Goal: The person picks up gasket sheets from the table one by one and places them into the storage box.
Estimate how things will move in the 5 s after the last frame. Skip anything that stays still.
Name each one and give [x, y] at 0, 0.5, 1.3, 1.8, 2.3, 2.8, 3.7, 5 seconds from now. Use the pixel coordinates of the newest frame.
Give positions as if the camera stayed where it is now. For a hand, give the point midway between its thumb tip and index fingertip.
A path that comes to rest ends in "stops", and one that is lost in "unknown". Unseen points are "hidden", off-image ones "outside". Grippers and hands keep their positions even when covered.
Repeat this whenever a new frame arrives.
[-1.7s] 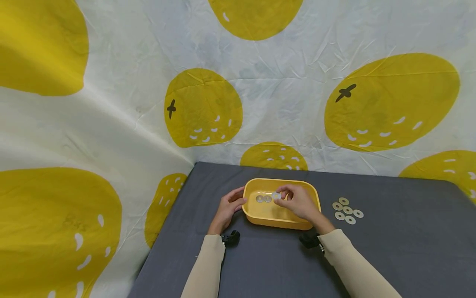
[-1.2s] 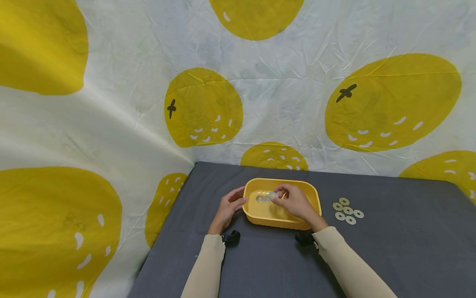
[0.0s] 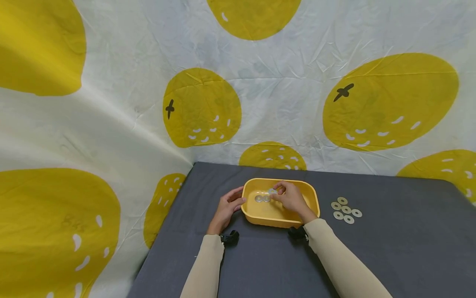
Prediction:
right hand: [277, 193] [279, 195] [279, 198] [281, 197] [285, 187] [323, 189] [362, 204] [364, 213]

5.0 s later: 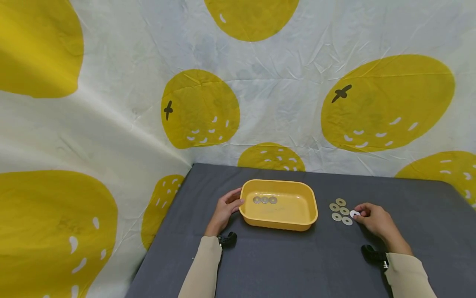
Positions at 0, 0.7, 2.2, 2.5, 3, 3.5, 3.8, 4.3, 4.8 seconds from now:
silver metal washer: [355, 214] [357, 215] [345, 203] [342, 202] [333, 201] [332, 200] [329, 200] [325, 200] [315, 197]
right hand: [362, 215] [361, 213] [350, 207] [346, 206] [338, 204] [336, 203] [334, 202] [330, 202] [319, 200]

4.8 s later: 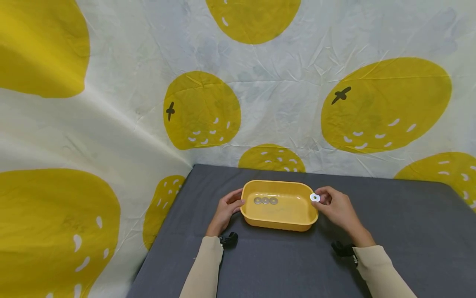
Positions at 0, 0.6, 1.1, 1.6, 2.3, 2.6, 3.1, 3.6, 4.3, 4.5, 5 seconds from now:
silver metal washer: [315, 197] [301, 194] [292, 193] [285, 195] [281, 196] [282, 197] [282, 198] [283, 200] stops
right hand: [320, 199] [306, 197] [297, 195] [291, 197] [287, 199] [286, 200] [287, 200] [287, 199] [318, 188] [337, 191] [351, 201]

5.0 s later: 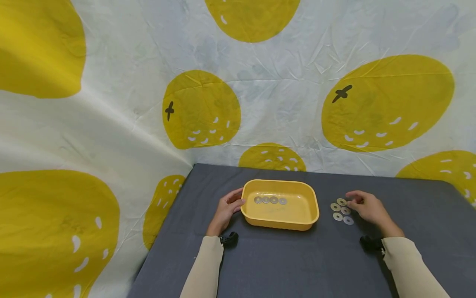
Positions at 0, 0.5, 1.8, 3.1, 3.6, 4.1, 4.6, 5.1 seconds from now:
silver metal washer: [341, 202] [341, 201] [348, 201] [331, 192] [318, 187] [303, 183] [289, 184] [278, 186]
right hand: [352, 200] [347, 202] [350, 200] [335, 196] [322, 189] [307, 186] [293, 187] [281, 190]

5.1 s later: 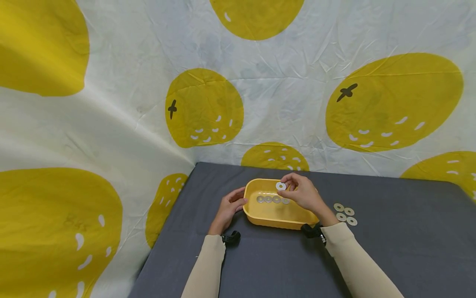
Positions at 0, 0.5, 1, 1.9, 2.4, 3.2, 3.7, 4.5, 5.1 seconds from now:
silver metal washer: [281, 186] [274, 188] [267, 192] [257, 196] [254, 196] [254, 200] [255, 203] stops
right hand: [284, 189] [277, 191] [271, 194] [261, 198] [258, 199] [258, 203] [259, 205] [267, 185] [321, 187]

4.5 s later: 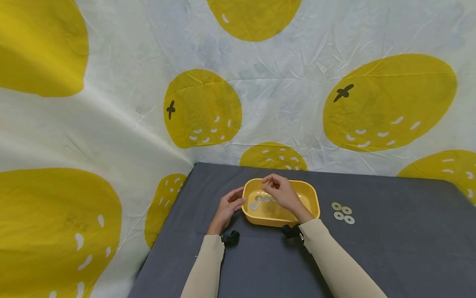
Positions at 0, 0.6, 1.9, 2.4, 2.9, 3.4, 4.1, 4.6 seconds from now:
right hand: [267, 185] [320, 187] [354, 210] stops

